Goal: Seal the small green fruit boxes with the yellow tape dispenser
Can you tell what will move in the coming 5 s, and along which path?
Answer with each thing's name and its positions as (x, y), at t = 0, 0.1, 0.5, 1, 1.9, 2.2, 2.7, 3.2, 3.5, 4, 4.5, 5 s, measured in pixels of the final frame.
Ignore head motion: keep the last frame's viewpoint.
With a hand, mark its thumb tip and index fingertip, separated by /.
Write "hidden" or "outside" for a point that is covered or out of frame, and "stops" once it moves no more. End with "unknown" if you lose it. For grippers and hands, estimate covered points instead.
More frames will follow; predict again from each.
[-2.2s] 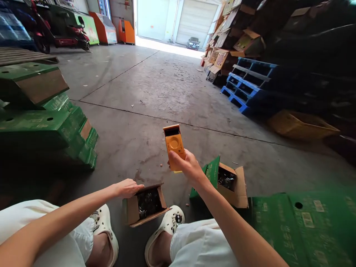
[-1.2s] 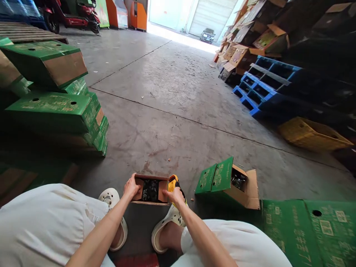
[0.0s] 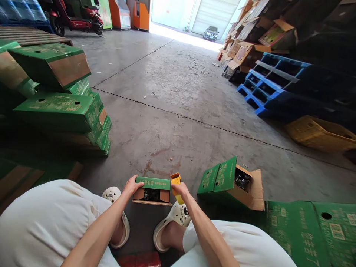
yellow tape dispenser: hidden hidden (170, 174) (170, 173) (170, 174) (171, 160) (162, 165) (162, 166) (155, 159) (151, 167) stops
small green fruit box: (152, 190) (152, 190) (155, 190) (152, 188) (153, 190) (152, 179) (152, 177) (150, 175) (152, 171) (148, 172) stops
left hand: (143, 183)/(138, 175) (142, 183)/(138, 175) (149, 184)/(146, 173) (163, 199)/(160, 181) (153, 203)/(160, 178) (152, 191)/(159, 169) (152, 187)/(151, 169) (149, 183)/(153, 169) (152, 180)/(154, 166) (138, 159)/(143, 161) (143, 159)/(140, 162) (142, 157)/(140, 160)

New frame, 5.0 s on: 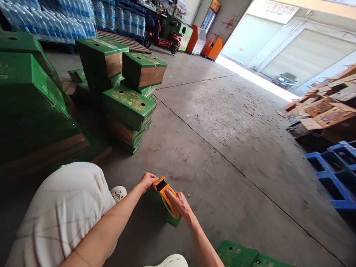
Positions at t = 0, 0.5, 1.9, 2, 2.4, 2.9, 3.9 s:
yellow tape dispenser: (167, 197) (173, 207) (170, 204) (171, 204) (171, 205) (172, 205) hidden
small green fruit box: (164, 204) (164, 204) (163, 200) (164, 200) (168, 203) (168, 205) (174, 206)
left hand: (163, 179)/(159, 181) (148, 172)/(149, 174) (152, 185)/(155, 174) (153, 189)/(156, 175) (155, 203)/(156, 177) (150, 206)/(165, 184) (150, 204)/(165, 184)
right hand: (166, 190)/(172, 202) (173, 203)/(181, 214) (169, 197)/(179, 209) stops

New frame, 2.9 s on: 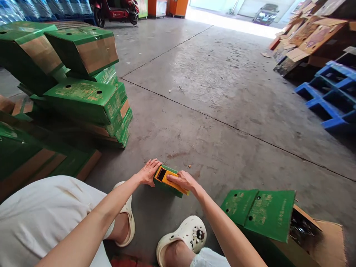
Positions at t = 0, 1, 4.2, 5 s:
yellow tape dispenser: (170, 180) hidden (198, 194) (205, 192)
small green fruit box: (167, 182) (171, 181) (167, 183) (175, 182)
left hand: (154, 188)/(163, 164) (153, 187)/(162, 165) (160, 172)/(152, 168) (167, 185)/(157, 181)

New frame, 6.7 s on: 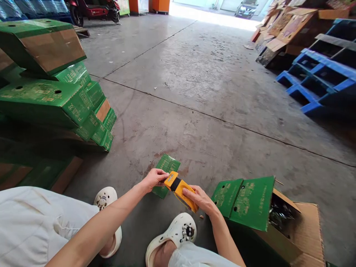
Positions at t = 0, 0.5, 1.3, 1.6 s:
yellow tape dispenser: (181, 191) (192, 192) (190, 189) (189, 189)
left hand: (172, 175)/(168, 177) (154, 158)/(149, 161) (157, 163)/(155, 167) (155, 166)/(151, 161)
right hand: (181, 189)/(180, 195) (192, 191)/(200, 200) (188, 186)/(194, 195) (186, 186)/(193, 194)

